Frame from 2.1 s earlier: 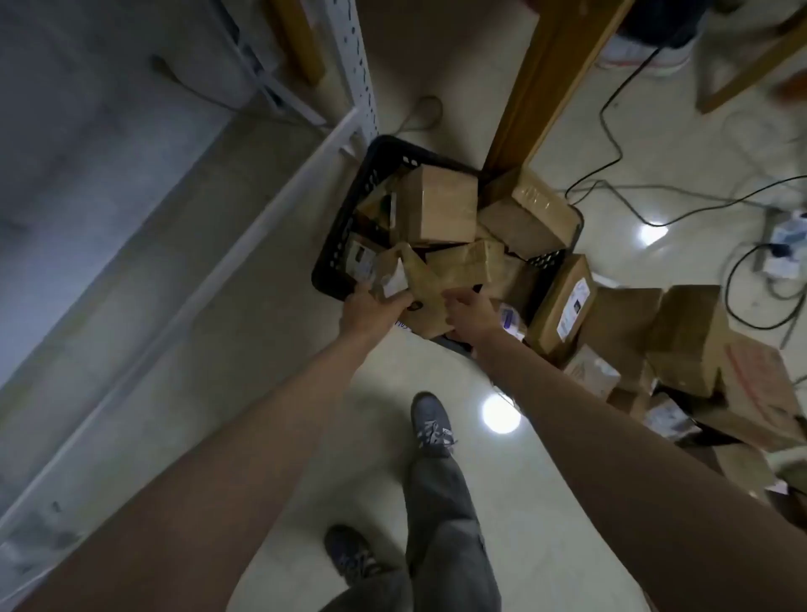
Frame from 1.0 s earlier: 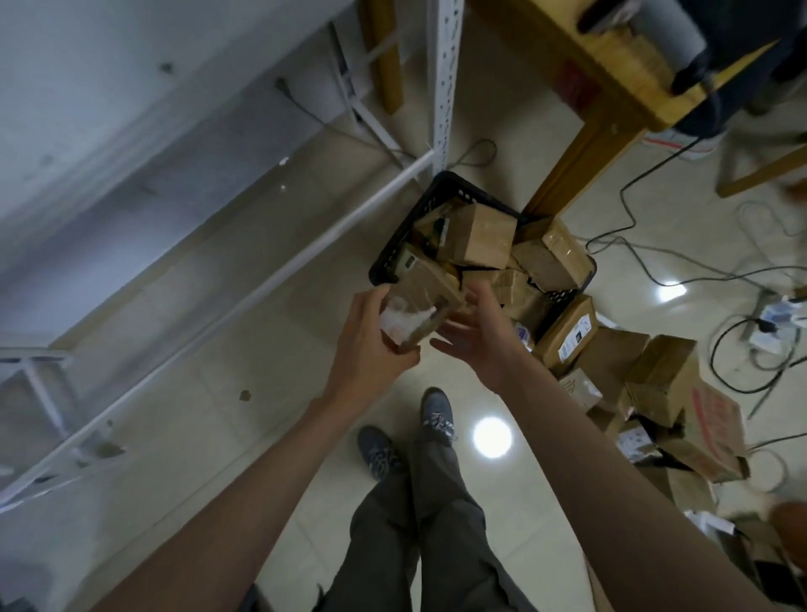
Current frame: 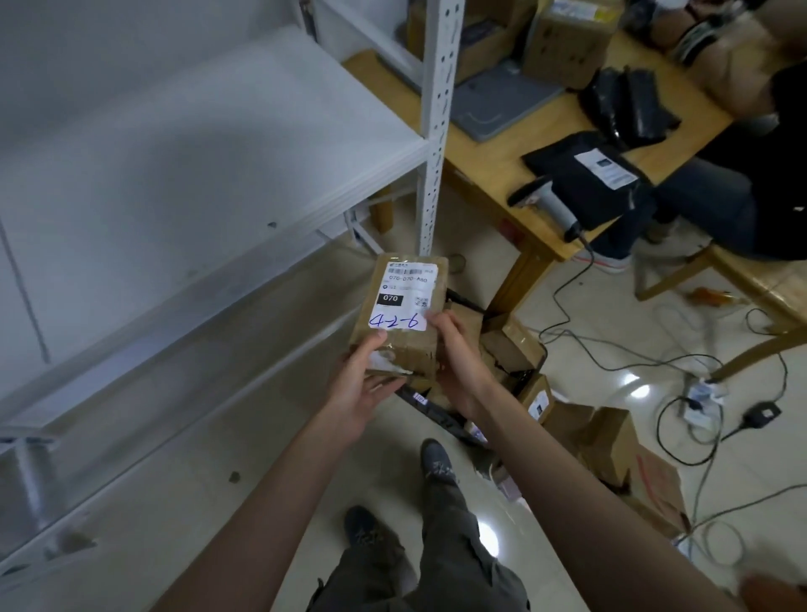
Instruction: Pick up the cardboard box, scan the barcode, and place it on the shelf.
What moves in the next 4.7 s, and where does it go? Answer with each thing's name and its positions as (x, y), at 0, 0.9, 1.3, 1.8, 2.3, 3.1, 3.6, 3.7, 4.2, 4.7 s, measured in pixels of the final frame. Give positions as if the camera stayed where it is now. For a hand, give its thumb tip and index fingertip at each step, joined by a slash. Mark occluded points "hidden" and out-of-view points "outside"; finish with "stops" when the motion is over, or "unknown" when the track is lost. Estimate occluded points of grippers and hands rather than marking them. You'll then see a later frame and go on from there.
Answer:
small cardboard box with blue handwriting on its label: (403, 315) (444, 276) (431, 268) (383, 287) (338, 313) (330, 324) (331, 319) (331, 317) (320, 314) (304, 308)
handheld barcode scanner: (546, 204) (543, 196) (544, 189) (495, 256) (428, 314) (443, 291) (448, 288) (444, 286) (441, 268) (445, 276)
left hand: (390, 336)/(387, 335) (437, 293)/(434, 293) (428, 285)/(422, 286) (380, 326)/(378, 314) (344, 367)/(314, 349) (346, 381)/(306, 363) (351, 376)/(306, 359) (351, 375)/(306, 356) (344, 370)/(298, 355) (332, 365)/(283, 349)
right hand: (423, 312)/(428, 313) (557, 227)/(564, 204) (547, 214)/(561, 203) (490, 286)/(490, 264) (424, 344)/(424, 343) (430, 324)/(450, 343) (433, 321)/(447, 335) (429, 320)/(445, 335) (424, 308)/(446, 327) (430, 320)/(458, 339)

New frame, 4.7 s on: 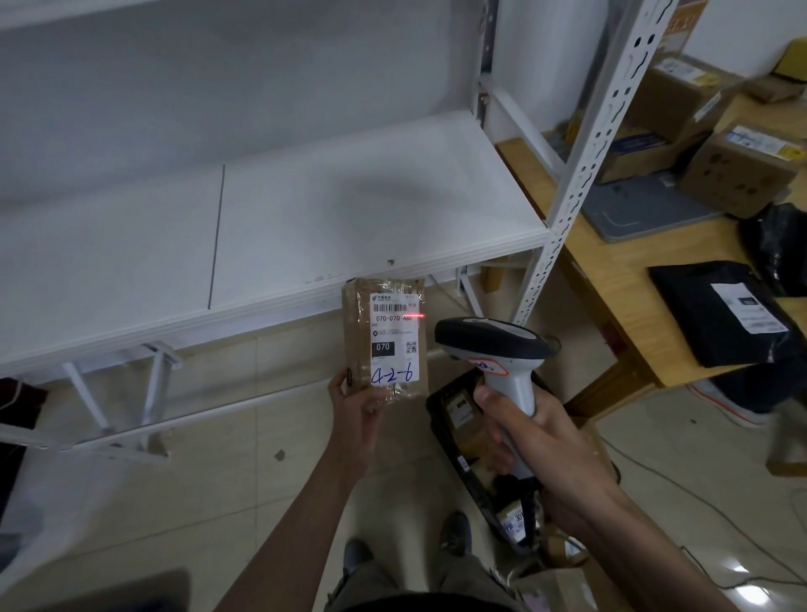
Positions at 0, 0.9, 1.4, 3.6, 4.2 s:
small cardboard box with blue handwriting on its label: (386, 338) (360, 345) (220, 357) hidden outside
handheld barcode scanner: (501, 358) (456, 366) (376, 375) hidden (270, 361)
left hand: (389, 394)/(357, 364) (367, 406)/(341, 372) (257, 412)/(236, 388) unknown
right hand: (476, 390)/(494, 415) (437, 401)/(448, 414) (377, 412)/(372, 406) unknown

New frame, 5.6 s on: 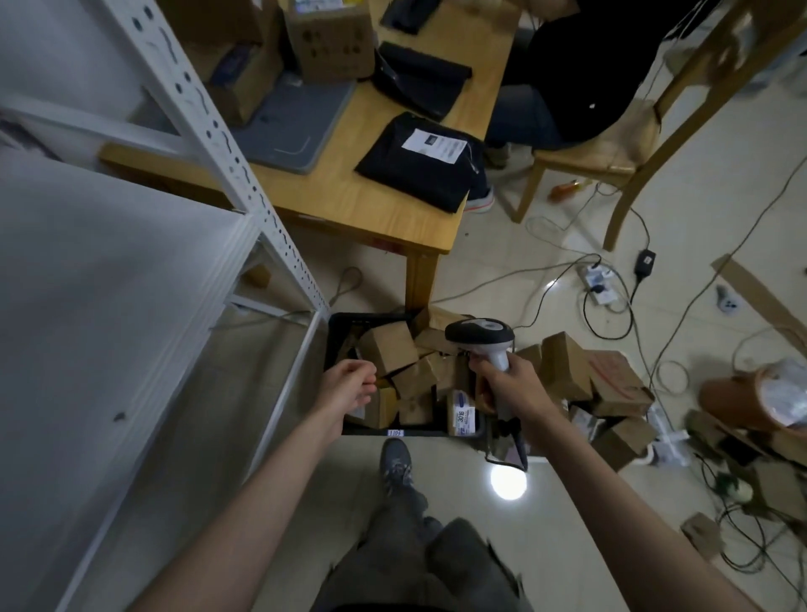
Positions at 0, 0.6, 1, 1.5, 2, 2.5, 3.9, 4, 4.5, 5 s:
handheld barcode scanner: (484, 343) (452, 332) (443, 336) (446, 340) (447, 337) (463, 331) (435, 335) (436, 329) (450, 351) (437, 374)
larger cardboard box with white labels: (387, 347) (387, 347) (394, 340) (393, 338) (371, 361) (382, 388) (366, 399) (360, 400) (294, 382) (276, 395)
left hand: (371, 365)/(374, 368) (392, 363)/(377, 345) (399, 367)/(389, 320) (397, 370)/(387, 324) (370, 367)/(333, 357) (342, 397)/(348, 401) (408, 410)/(271, 401) (386, 408)/(258, 405) (311, 415)/(227, 424) (307, 425)/(233, 438)
right hand: (474, 361)/(477, 365) (446, 350)/(448, 350) (438, 351)/(438, 349) (439, 355)/(439, 352) (435, 361)/(439, 357) (450, 361)/(446, 351) (415, 374)/(409, 356) (418, 372)/(410, 350) (444, 381)/(459, 391) (440, 409)/(440, 395)

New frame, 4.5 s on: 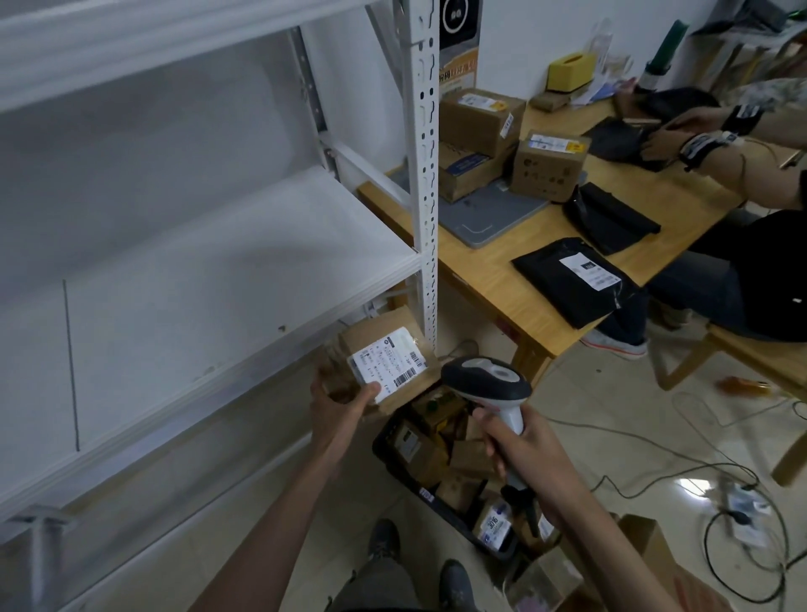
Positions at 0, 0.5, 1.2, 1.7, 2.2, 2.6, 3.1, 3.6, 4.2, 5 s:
handheld barcode scanner: (492, 391) (473, 399) (464, 402) (351, 387) outside outside outside outside outside outside
larger cardboard box with white labels: (382, 362) (366, 365) (360, 371) (261, 406) outside outside outside outside outside outside
left hand: (379, 386)/(330, 363) (373, 393)/(327, 375) (363, 402)/(317, 380) (287, 431)/(239, 411) outside outside outside outside outside outside
right hand: (476, 408)/(483, 425) (461, 421)/(467, 416) (454, 429)/(462, 399) (352, 428)/(347, 390) (1, 559)/(0, 537) outside outside outside outside outside

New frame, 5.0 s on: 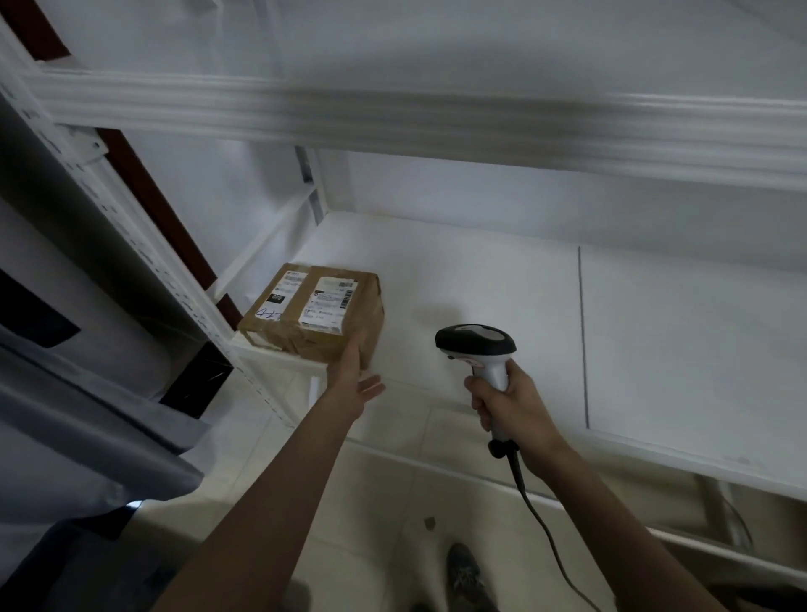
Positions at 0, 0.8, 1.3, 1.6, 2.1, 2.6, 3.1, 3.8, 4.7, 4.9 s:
handheld barcode scanner: (480, 353) outside outside outside outside outside outside outside outside outside
left hand: (366, 330)/(361, 353) (758, 549)/(751, 557) outside outside outside outside outside outside outside outside
right hand: (468, 380)/(471, 370) outside outside outside outside outside outside outside outside outside

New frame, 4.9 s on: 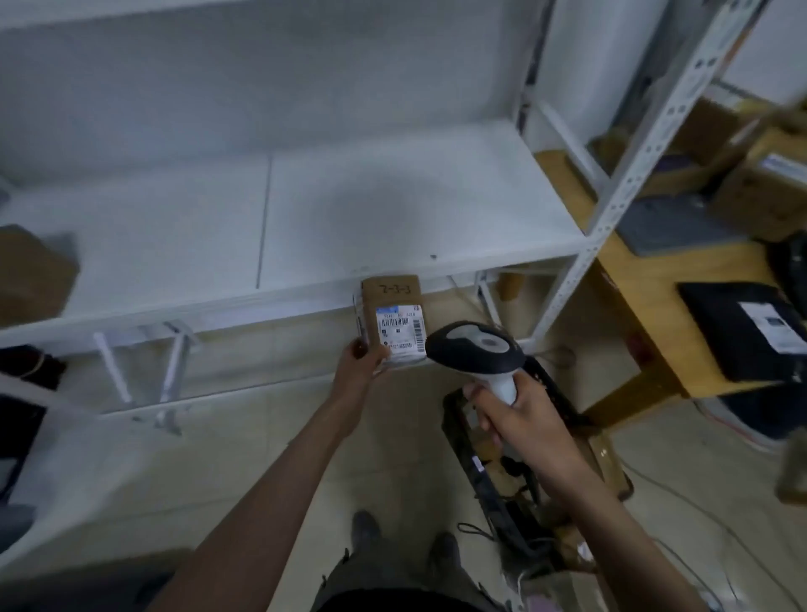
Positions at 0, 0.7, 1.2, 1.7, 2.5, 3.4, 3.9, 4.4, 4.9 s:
handheld barcode scanner: (480, 360) (306, 329) (180, 303) (112, 265) (117, 242) (228, 307) (450, 445) (657, 590) outside
small narrow cardboard box with blue and purple printed labels: (393, 321) (250, 301) (112, 318) (49, 290) (53, 271) (28, 278) hidden hidden hidden
left hand: (388, 351)/(390, 340) (250, 340)/(244, 326) (105, 348)/(116, 341) (33, 310)/(57, 309) (45, 290)/(62, 305) (170, 304)/(173, 309) (368, 370)/(366, 373) (538, 481)/(533, 480) (603, 512)/(591, 509)
right hand: (467, 383)/(476, 393) (301, 359)/(313, 373) (178, 328)/(185, 321) (109, 286)/(117, 284) (111, 260)/(118, 260) (217, 331)/(219, 348) (427, 458)/(425, 467) (628, 594)/(636, 593) outside

